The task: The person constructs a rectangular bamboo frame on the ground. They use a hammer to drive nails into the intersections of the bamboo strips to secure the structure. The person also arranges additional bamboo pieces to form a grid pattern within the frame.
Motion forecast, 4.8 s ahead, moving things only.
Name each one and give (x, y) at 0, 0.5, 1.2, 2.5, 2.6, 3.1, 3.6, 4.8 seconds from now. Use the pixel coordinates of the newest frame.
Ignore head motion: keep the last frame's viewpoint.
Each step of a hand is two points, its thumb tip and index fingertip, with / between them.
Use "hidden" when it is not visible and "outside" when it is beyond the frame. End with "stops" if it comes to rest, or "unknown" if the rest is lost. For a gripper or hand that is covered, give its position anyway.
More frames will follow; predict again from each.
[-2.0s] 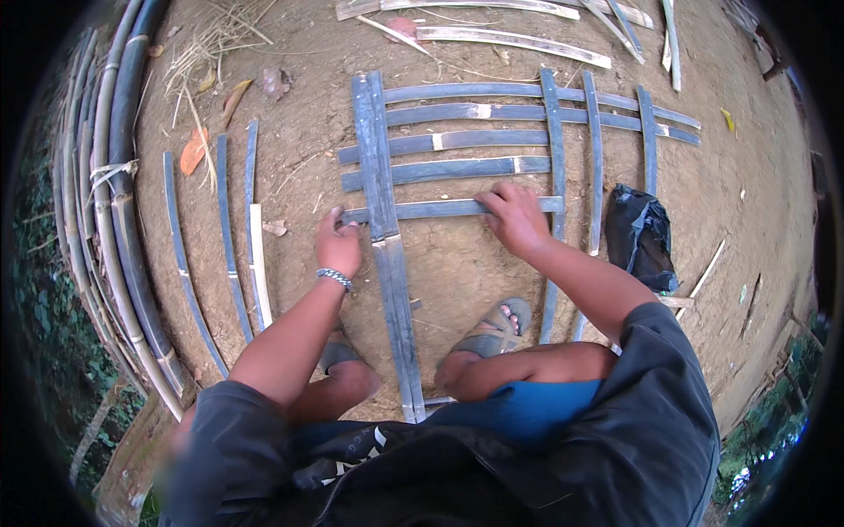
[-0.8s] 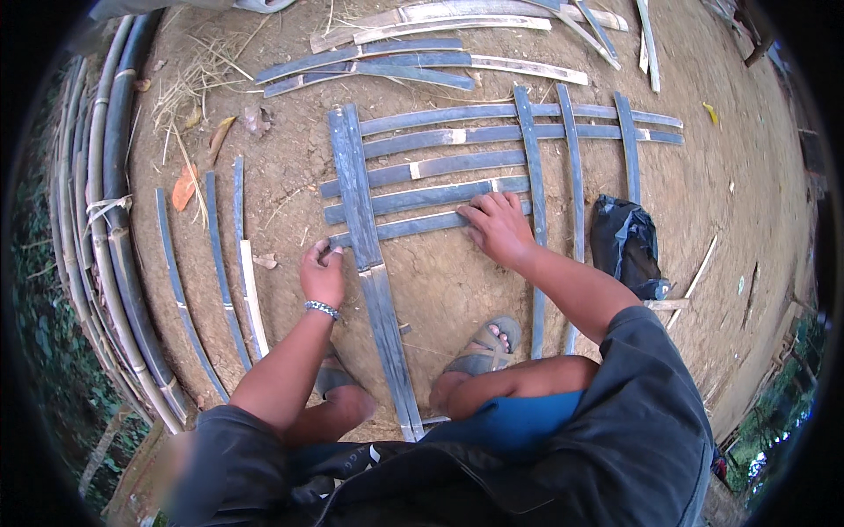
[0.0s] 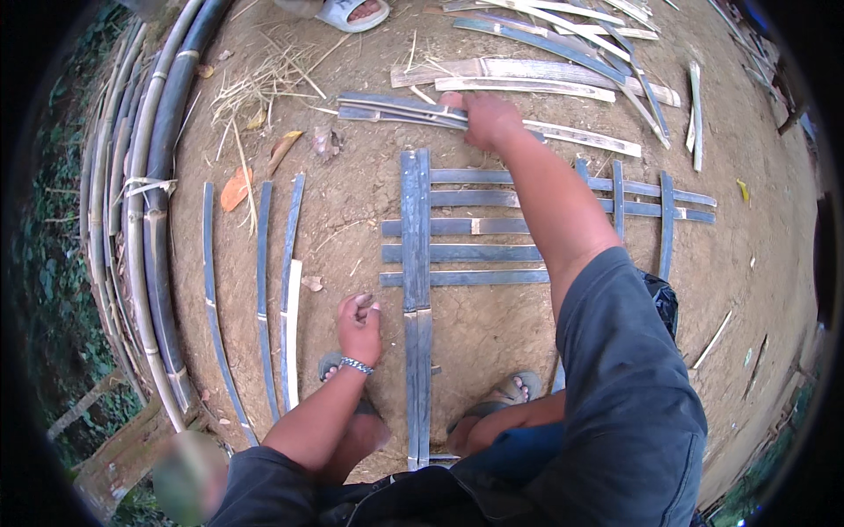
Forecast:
blue-grey bamboo slat with pale edge: (429, 109) (427, 144) (396, 236) (593, 219) (628, 265) (428, 346) (478, 320) (490, 307)
wide blue-grey bamboo slat: (429, 113) (436, 143) (427, 299) (350, 327) (344, 352) (332, 395) (387, 365) (370, 374)
narrow dark bamboo slat: (429, 117) (396, 151) (394, 303) (313, 285) (308, 288) (347, 311) (395, 295) (379, 329)
pale split bamboo strip: (564, 133) (564, 133) (541, 124) (550, 141) stops
left hand: (376, 305)/(370, 296) (369, 208)/(364, 196) (390, 266)/(392, 250) (341, 256)/(347, 238) (345, 268)/(352, 259) (362, 340)/(363, 328) (390, 325)/(388, 315) (402, 321)/(400, 307)
right hand: (473, 129)/(469, 104) (453, 185)/(443, 154) (542, 134)/(533, 123) (577, 277)/(584, 256) (591, 289)/(600, 271) (432, 300)/(436, 296) (494, 287)/(492, 283) (525, 305)/(525, 284)

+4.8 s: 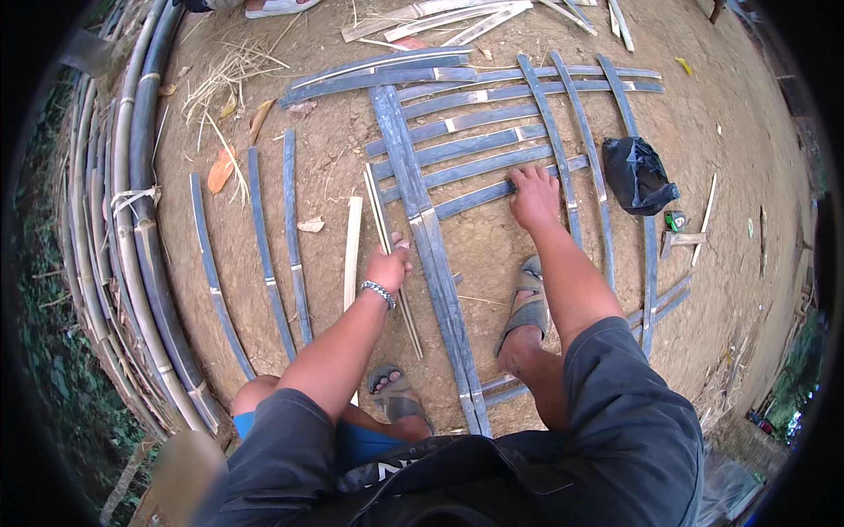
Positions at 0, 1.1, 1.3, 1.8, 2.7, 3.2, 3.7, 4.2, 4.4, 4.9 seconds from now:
blue-grey bamboo slat with pale edge: (488, 194) (471, 193) (471, 191) (487, 187) stops
wide blue-grey bamboo slat: (393, 261) (380, 246) (380, 247) (414, 287) (478, 251) (489, 218) (540, 227) (524, 216) (545, 202) (423, 182)
narrow dark bamboo slat: (389, 261) (377, 247) (377, 249) (407, 260) (424, 280) (456, 268) (364, 252) (366, 265) (375, 256) (376, 162)
left hand: (410, 245)/(403, 237) (395, 232)/(385, 222) (395, 231)/(385, 222) (423, 262)/(429, 260) (448, 291)/(448, 272) (475, 274)/(474, 261) (383, 244)/(385, 236) (384, 255)/(385, 246) (398, 243)/(395, 235) (424, 154)/(412, 148)
right hand: (520, 195)/(513, 176) (479, 195)/(463, 186) (478, 193)/(463, 186) (416, 247)/(416, 241) (536, 268)/(536, 245) (487, 247)/(496, 214) (566, 234)/(548, 219) (547, 218)/(527, 207) (563, 207)/(544, 198) (479, 260)/(459, 243)

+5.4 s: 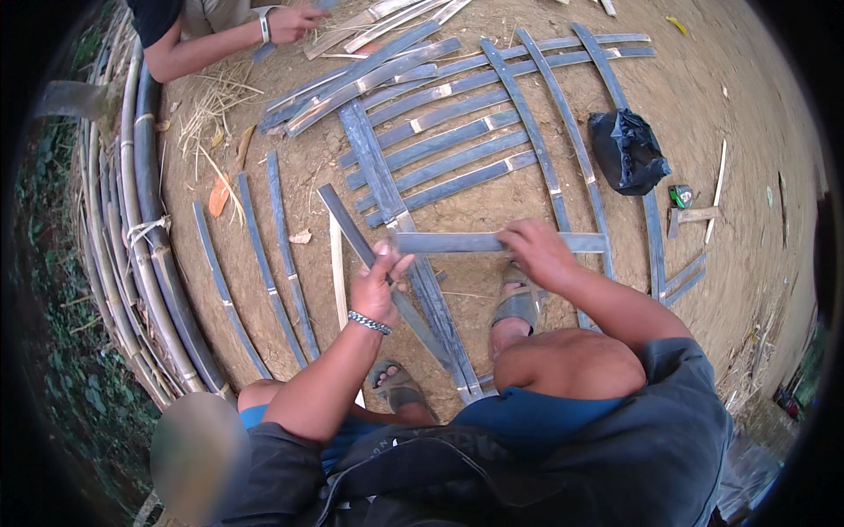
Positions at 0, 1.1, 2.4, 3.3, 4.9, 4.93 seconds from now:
wide blue-grey bamboo slat: (498, 242) (458, 211) stops
narrow dark bamboo slat: (382, 274) (371, 291) (381, 236) (451, 244) (480, 232) (481, 232)
left hand: (382, 246)/(387, 240) (390, 275)/(387, 271) (366, 217)/(402, 212) (351, 271)/(348, 261) (407, 269)/(395, 256) (406, 269)/(395, 256)
right hand: (520, 252)/(504, 233) (463, 221)/(445, 214) (442, 234)/(434, 206) (480, 238)/(464, 230) (504, 229)/(492, 223) (504, 230)/(492, 225)

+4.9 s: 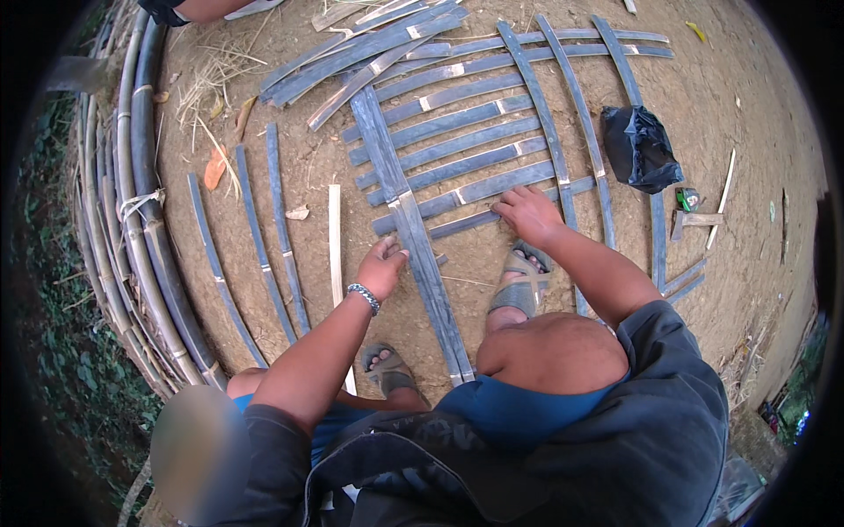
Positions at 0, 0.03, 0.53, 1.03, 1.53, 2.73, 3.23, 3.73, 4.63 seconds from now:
left hand: (407, 250)/(395, 237) (406, 250)/(395, 236) (406, 247)/(389, 234) (402, 254)/(383, 242) (402, 253)/(380, 239) (396, 250)/(376, 238) (386, 256)/(379, 249) (399, 270)/(393, 260) (404, 276)/(396, 261)
right hand: (509, 216)/(497, 210) (509, 217)/(497, 211) (517, 219)/(503, 204) (507, 218)/(490, 209) (508, 218)/(488, 206) (497, 223)/(483, 206) (504, 243)/(494, 223) (524, 259)/(520, 241) (527, 257)/(526, 243)

